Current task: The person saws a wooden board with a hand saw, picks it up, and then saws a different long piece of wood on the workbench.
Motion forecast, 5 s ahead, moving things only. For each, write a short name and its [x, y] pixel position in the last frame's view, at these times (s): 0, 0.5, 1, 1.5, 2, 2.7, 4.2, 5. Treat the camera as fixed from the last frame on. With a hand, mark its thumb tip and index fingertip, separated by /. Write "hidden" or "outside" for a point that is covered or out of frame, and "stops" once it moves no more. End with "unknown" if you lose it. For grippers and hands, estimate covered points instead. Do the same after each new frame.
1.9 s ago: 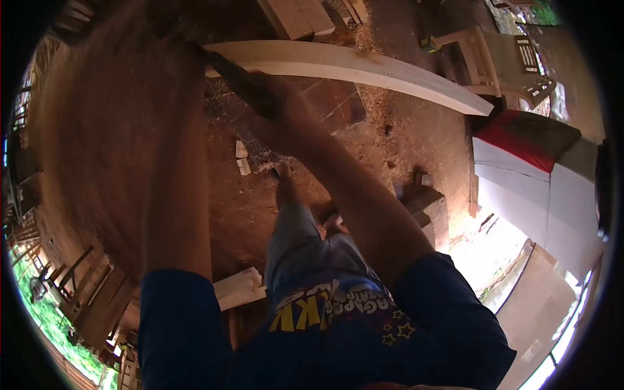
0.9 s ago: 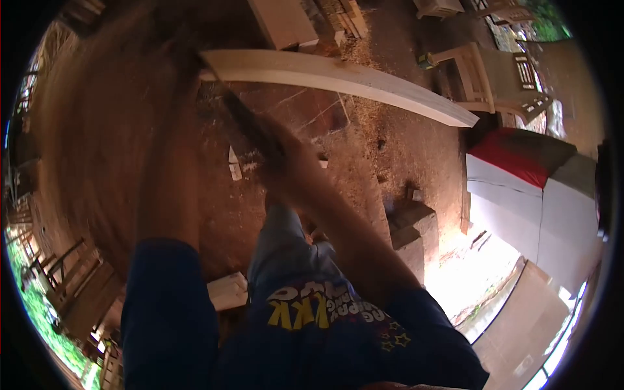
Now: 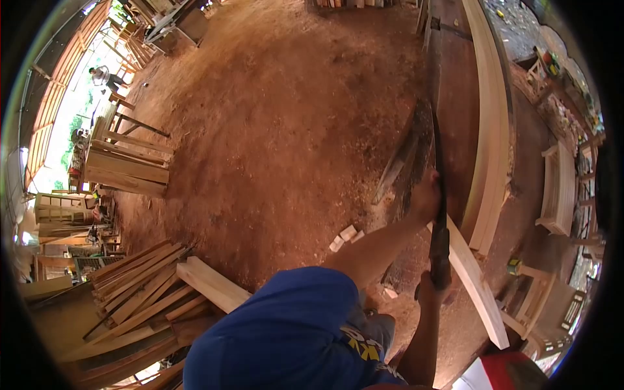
hand saw with dark handle: [442, 200] [443, 197] [440, 209] [441, 213] [441, 211] [439, 220] [429, 297] [426, 300]
right hand: [425, 277]/[436, 258] [428, 275]/[438, 257] [423, 276]/[440, 260] [424, 274]/[442, 257] [422, 275]/[441, 258] [422, 273]/[439, 259] [410, 353]/[420, 338] [402, 355]/[418, 342]

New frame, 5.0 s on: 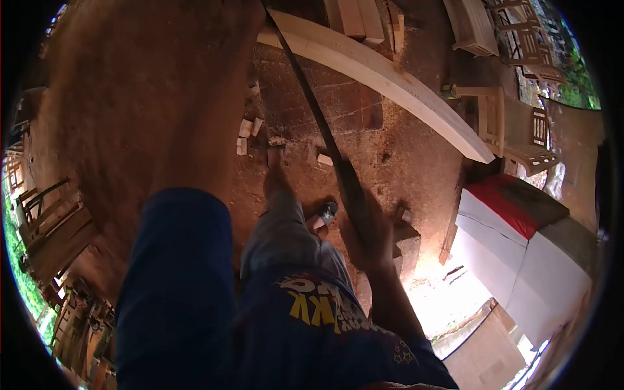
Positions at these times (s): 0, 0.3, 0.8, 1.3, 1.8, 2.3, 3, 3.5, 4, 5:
hand saw with dark handle: [322, 122] [303, 81] [322, 129] [277, 8] [325, 132] [292, 65] [271, 25] [292, 61] [326, 150] [307, 102]
right hand: [343, 219]/[354, 188] [328, 162]/[337, 132] [348, 235]/[362, 201] [295, 73]/[304, 41] [349, 220]/[350, 185] [325, 167]/[329, 122] [302, 105]/[307, 67] [312, 129]/[318, 97] [355, 251]/[359, 220] [331, 187]/[336, 151]

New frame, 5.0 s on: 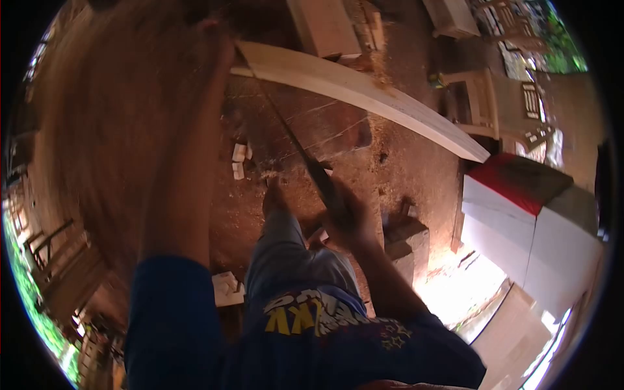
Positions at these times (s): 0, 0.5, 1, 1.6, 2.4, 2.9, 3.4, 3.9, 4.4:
hand saw with dark handle: [291, 135] [243, 58] [240, 55] [244, 93] [248, 90] [247, 64] [253, 65] [236, 64] [307, 151]
left hand: [214, 25]/[211, 21] [217, 25]/[215, 24] [208, 27]/[208, 24] [213, 38]/[216, 34] [214, 36]/[214, 29] [208, 23]/[207, 22] stops
right hand: [327, 216]/[327, 180] [273, 129]/[281, 88] [275, 126]/[280, 86] [272, 132]/[276, 96] [266, 120]/[266, 92] [274, 131]/[275, 90] [275, 129]/[279, 95] [260, 119]/[266, 108] [335, 221]/[340, 195]

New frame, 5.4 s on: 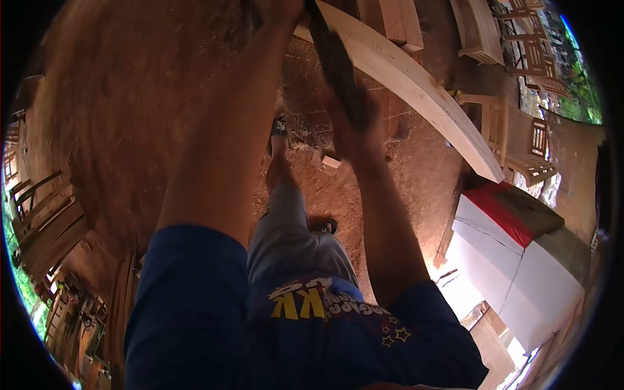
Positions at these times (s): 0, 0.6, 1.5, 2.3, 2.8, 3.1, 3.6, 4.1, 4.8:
hand saw with dark handle: [319, 27] [369, 183] [336, 80] [308, 13] [381, 180] [314, 28] [376, 182] [312, 9] [376, 179]
right hand: [335, 110]/[340, 92] [380, 277]/[392, 252] [358, 162]/[361, 129] [323, 88]/[334, 61] [398, 275]/[409, 246] [330, 100]/[339, 79] [392, 268]/[402, 239] [332, 84]/[343, 60] [385, 253]/[397, 228]

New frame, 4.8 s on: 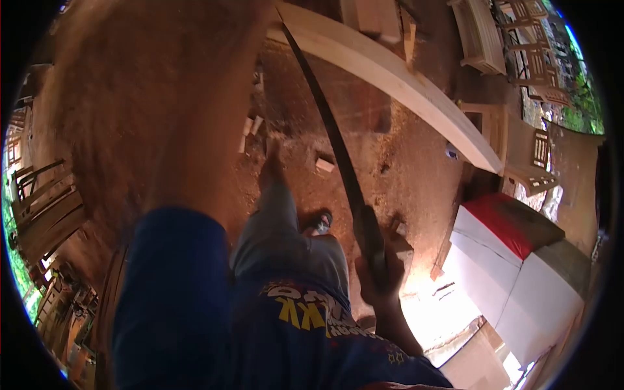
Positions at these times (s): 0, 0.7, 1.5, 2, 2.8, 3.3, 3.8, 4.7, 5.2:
hand saw with dark handle: [344, 164] [343, 166] [342, 160] [299, 45] [289, 25] [294, 36] [344, 159] [311, 69] [287, 25]
right hand: [353, 243]/[366, 215] [363, 258]/[377, 232] [362, 248]/[376, 217] [314, 129]/[330, 97] [305, 103]/[324, 73] [309, 113]/[328, 83] [363, 259]/[372, 227] [330, 145]/[341, 120] [301, 90]/[312, 69]

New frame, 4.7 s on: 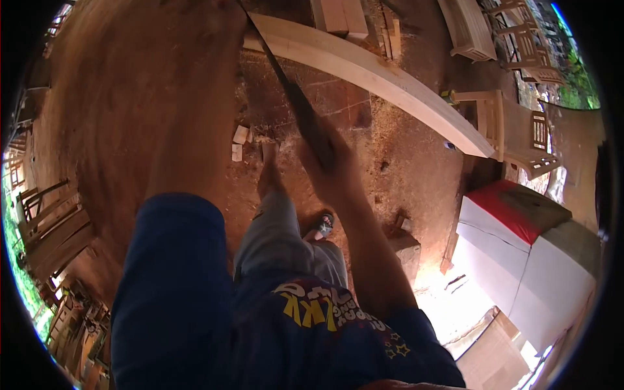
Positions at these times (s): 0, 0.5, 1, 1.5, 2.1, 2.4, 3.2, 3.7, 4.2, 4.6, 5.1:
hand saw with dark handle: [280, 74] [258, 36] [260, 34] [266, 42] [266, 42] [266, 42] [258, 28] [225, 35] [194, 36] [197, 44] [205, 44]
left hand: [225, 1]/[225, 2] [228, 4]/[226, 4] [236, 5]/[235, 5] [237, 6]/[234, 6] [239, 5]/[233, 5] [242, 4]/[238, 5] [250, 23]/[247, 21] [218, 38]/[219, 35] [194, 46]/[194, 44] [194, 46]/[193, 44] [193, 45]/[189, 41]
right hand: [302, 142]/[312, 117] [274, 94]/[284, 74] [273, 98]/[284, 73] [339, 199]/[340, 205] unknown

